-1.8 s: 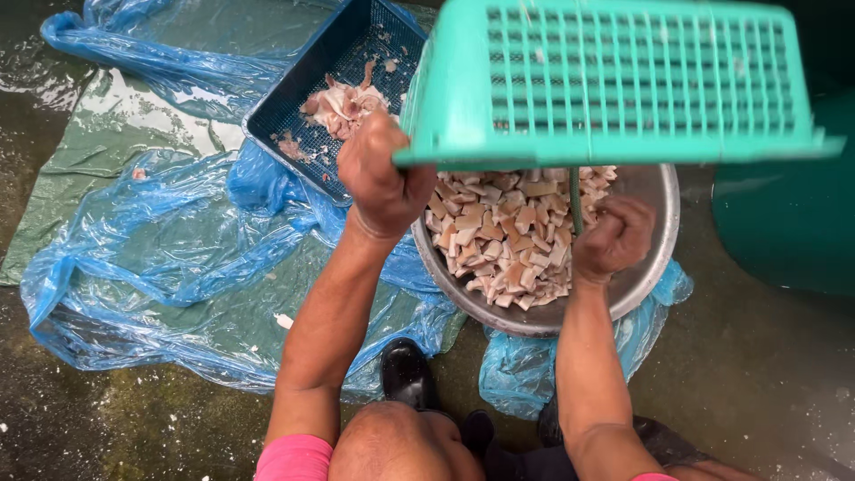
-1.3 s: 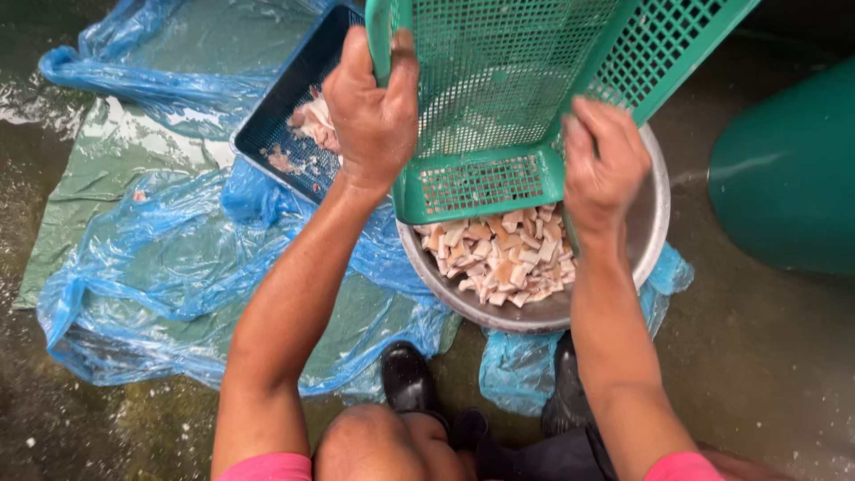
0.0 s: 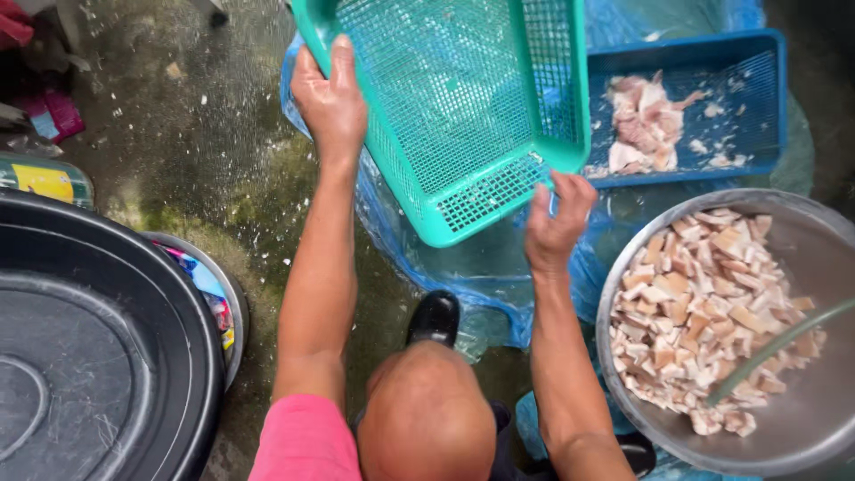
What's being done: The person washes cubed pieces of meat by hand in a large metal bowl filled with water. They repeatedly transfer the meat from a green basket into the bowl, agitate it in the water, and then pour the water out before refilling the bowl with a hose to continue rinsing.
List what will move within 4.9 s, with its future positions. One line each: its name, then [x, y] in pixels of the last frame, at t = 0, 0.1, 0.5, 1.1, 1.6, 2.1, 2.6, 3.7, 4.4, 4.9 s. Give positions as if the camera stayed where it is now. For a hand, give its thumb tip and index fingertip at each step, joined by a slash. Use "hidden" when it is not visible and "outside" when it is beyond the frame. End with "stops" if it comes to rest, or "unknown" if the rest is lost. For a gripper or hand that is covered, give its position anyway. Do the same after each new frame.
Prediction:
green plastic basket: [448, 94] [420, 105] [359, 148] [372, 132] [374, 132] [373, 126] [379, 132] [472, 185] stops
white meat scrap: hidden hidden hidden hidden hidden hidden hidden [539, 32] [603, 37] [674, 42]
left hand: [342, 35]/[345, 52] [319, 51]/[322, 70] [277, 122]/[269, 134] [434, 178]/[423, 142] [455, 164]/[424, 112] [443, 146]/[423, 102] [451, 157]/[421, 104] [570, 53]/[581, 25] [547, 50]/[547, 55] [659, 38]/[674, 15]
right hand: [540, 186]/[556, 171] [494, 185]/[506, 164] [478, 201]/[480, 195] [471, 219]/[478, 208] [489, 129]/[499, 121] [484, 90]/[487, 82] [470, 50]/[466, 42] [657, 69]/[659, 61] [657, 47]/[663, 44] [691, 22]/[682, 15]

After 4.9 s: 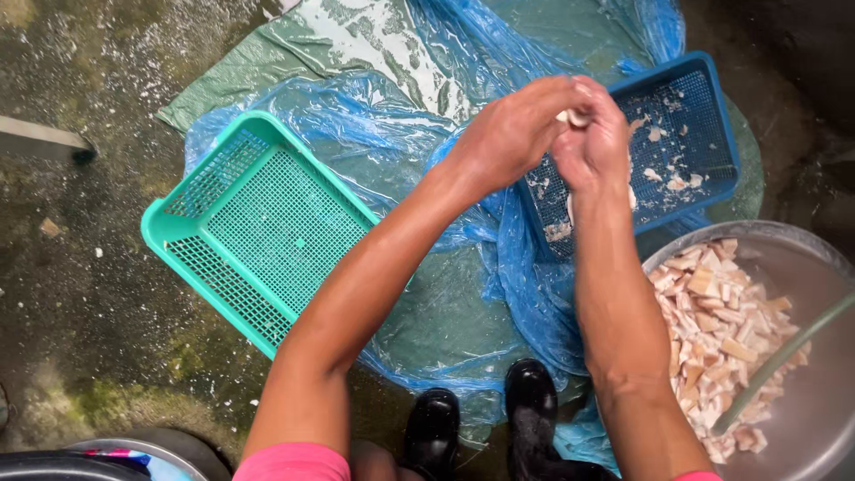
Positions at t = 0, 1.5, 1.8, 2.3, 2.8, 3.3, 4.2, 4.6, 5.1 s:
green water hose: [785, 354] [785, 354] [785, 354] [785, 354] [785, 354] [785, 354] outside outside outside
pile of cubed meat: [715, 341] [715, 341] [704, 353] [695, 333] [707, 339] [694, 339] [737, 356] [746, 363] [746, 363]
left hand: [557, 128]/[567, 104] outside/[717, 415] [693, 457]/[758, 408] [707, 412]/[740, 369] [686, 377]/[729, 344] [691, 403]/[709, 351] [762, 395]/[747, 338] [718, 376]/[716, 349] [745, 318]/[744, 290]
right hand: [587, 82]/[576, 75] [737, 443]/[796, 407] [781, 398]/[780, 390] [804, 381]/[815, 378] [802, 414]/[824, 398] [799, 382]/[788, 370] [774, 353]/[778, 346] outside outside/[846, 275]

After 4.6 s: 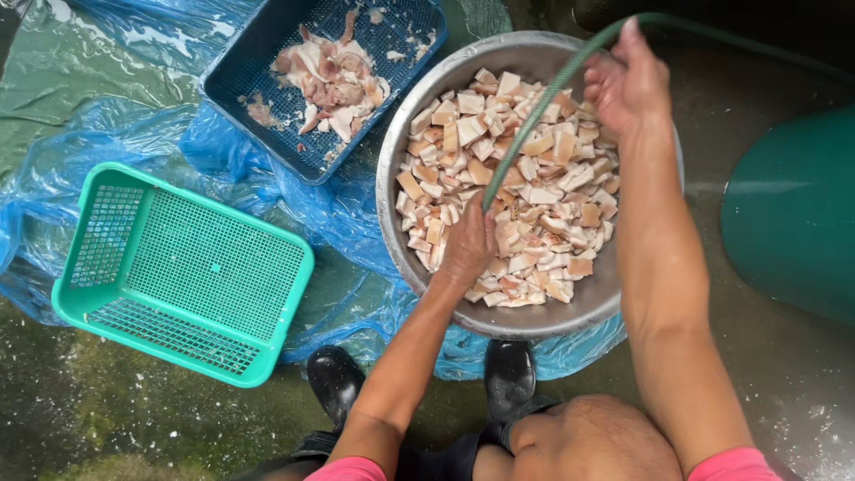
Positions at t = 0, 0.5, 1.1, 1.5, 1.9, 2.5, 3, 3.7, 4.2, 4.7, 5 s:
green water hose: [561, 83] [558, 65] [541, 8] outside outside outside [529, 21] [500, 47] stops
pile of cubed meat: [510, 187] [510, 187] [505, 183] [517, 181] [524, 174] [521, 169] [526, 176] [514, 169] [516, 189] [516, 179] [519, 189]
left hand: [491, 212]/[482, 189] [493, 148]/[480, 123] [498, 53]/[497, 23] [528, 29]/outside [517, 41]/outside [491, 39]/outside [472, 108]/[486, 71] [509, 202]/[489, 154] [512, 111]/[459, 98] [511, 173]/[511, 118] [533, 147]/[493, 82]
right hand: [632, 24]/[611, 44] [569, 49]/[564, 58] [491, 158]/[496, 131] [445, 161]/[435, 129] [447, 179]/[443, 166] [434, 148]/[438, 130] [524, 166]/[522, 148] [543, 165]/[536, 135] [554, 100]/[552, 109] [565, 161]/[564, 144] [572, 120]/[571, 105]

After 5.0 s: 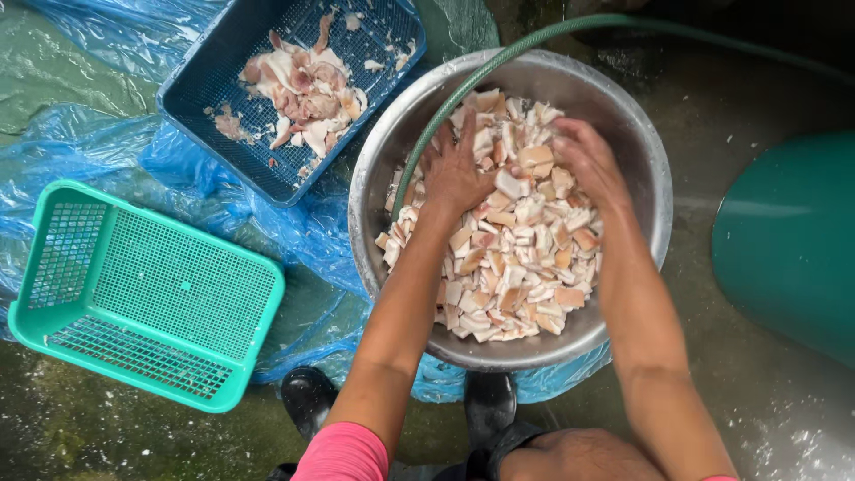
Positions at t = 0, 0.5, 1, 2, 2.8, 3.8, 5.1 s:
left hand: [515, 174]/[472, 104] [490, 172]/[488, 148] [525, 176]/[468, 112] [511, 166]/[452, 116] [474, 171]/[457, 132] [526, 174]/[491, 126] [498, 151]/[490, 131]
right hand: [556, 145]/[556, 127] [533, 148]/[530, 132] [549, 149]/[556, 112] [561, 123]/[545, 113] [548, 155]/[566, 95] [530, 125]/[521, 119] [528, 168]/[525, 118]

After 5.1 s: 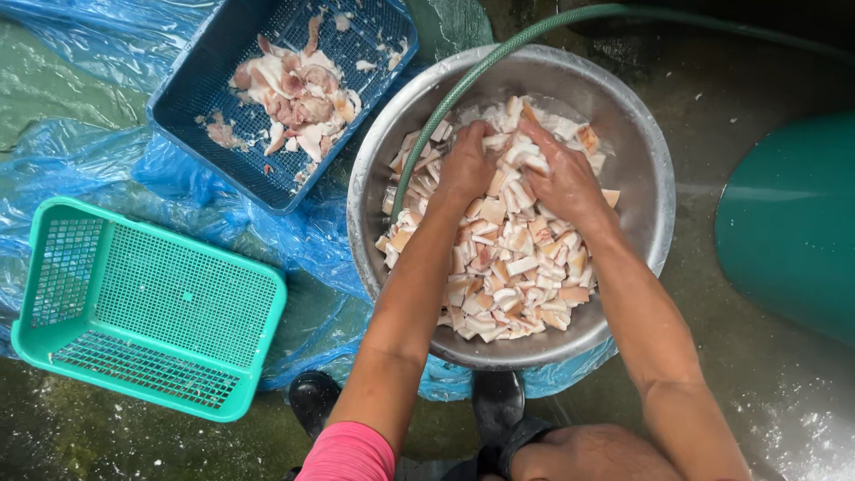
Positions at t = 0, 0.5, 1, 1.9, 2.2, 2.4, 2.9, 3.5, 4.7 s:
green plastic basket: [158, 306] [158, 306] [158, 306] [158, 306] [148, 302] [164, 294] [251, 281] [242, 312] [256, 303]
pile of cubed meat: [501, 220] [503, 222] [495, 225] [458, 231] [458, 231] [458, 231] [458, 231] [458, 231] [492, 217]
left hand: [495, 153]/[487, 134] [529, 165]/[460, 110] [500, 179]/[500, 154] [258, 234]/[260, 231] [184, 282]/[188, 284] [213, 272]/[219, 274] [319, 269]/[321, 266] [330, 276]/[335, 254] [523, 213]/[492, 151]
right hand: [526, 172]/[522, 122] [561, 116]/[536, 121] [526, 182]/[517, 147] [252, 229]/[259, 228] [194, 274]/[197, 251] [229, 253]/[235, 240] [331, 246]/[338, 228] [361, 253]/[359, 239] [526, 182]/[538, 158]

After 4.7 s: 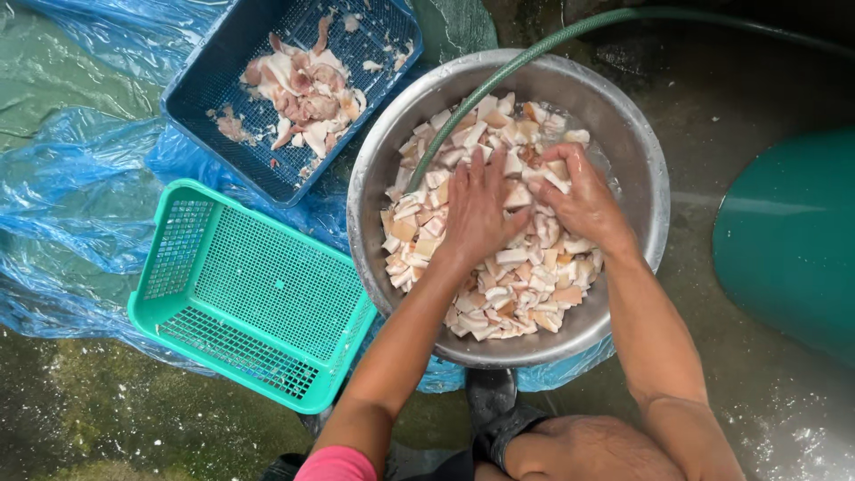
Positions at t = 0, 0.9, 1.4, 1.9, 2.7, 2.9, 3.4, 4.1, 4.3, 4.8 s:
pile of cubed meat: [497, 216] [496, 221] [497, 227] [498, 222] [503, 222] [497, 225] [500, 228] [500, 235] [502, 225] [502, 224]
left hand: [528, 213]/[499, 150] [507, 202]/[492, 134] [519, 156]/[508, 135] [542, 185]/[492, 126] [524, 193]/[487, 128] [535, 147]/[476, 106] [485, 186]/[501, 162] [532, 178]/[530, 140] [538, 154]/[517, 134] [539, 161]/[515, 143]
right hand: [532, 183]/[545, 158] [573, 156]/[581, 148] [540, 180]/[546, 156] [557, 151]/[567, 121] [586, 171]/[576, 144] [569, 118]/[537, 123] [544, 197]/[544, 142] [539, 170]/[537, 143] [536, 164]/[535, 136] [548, 149]/[536, 147]

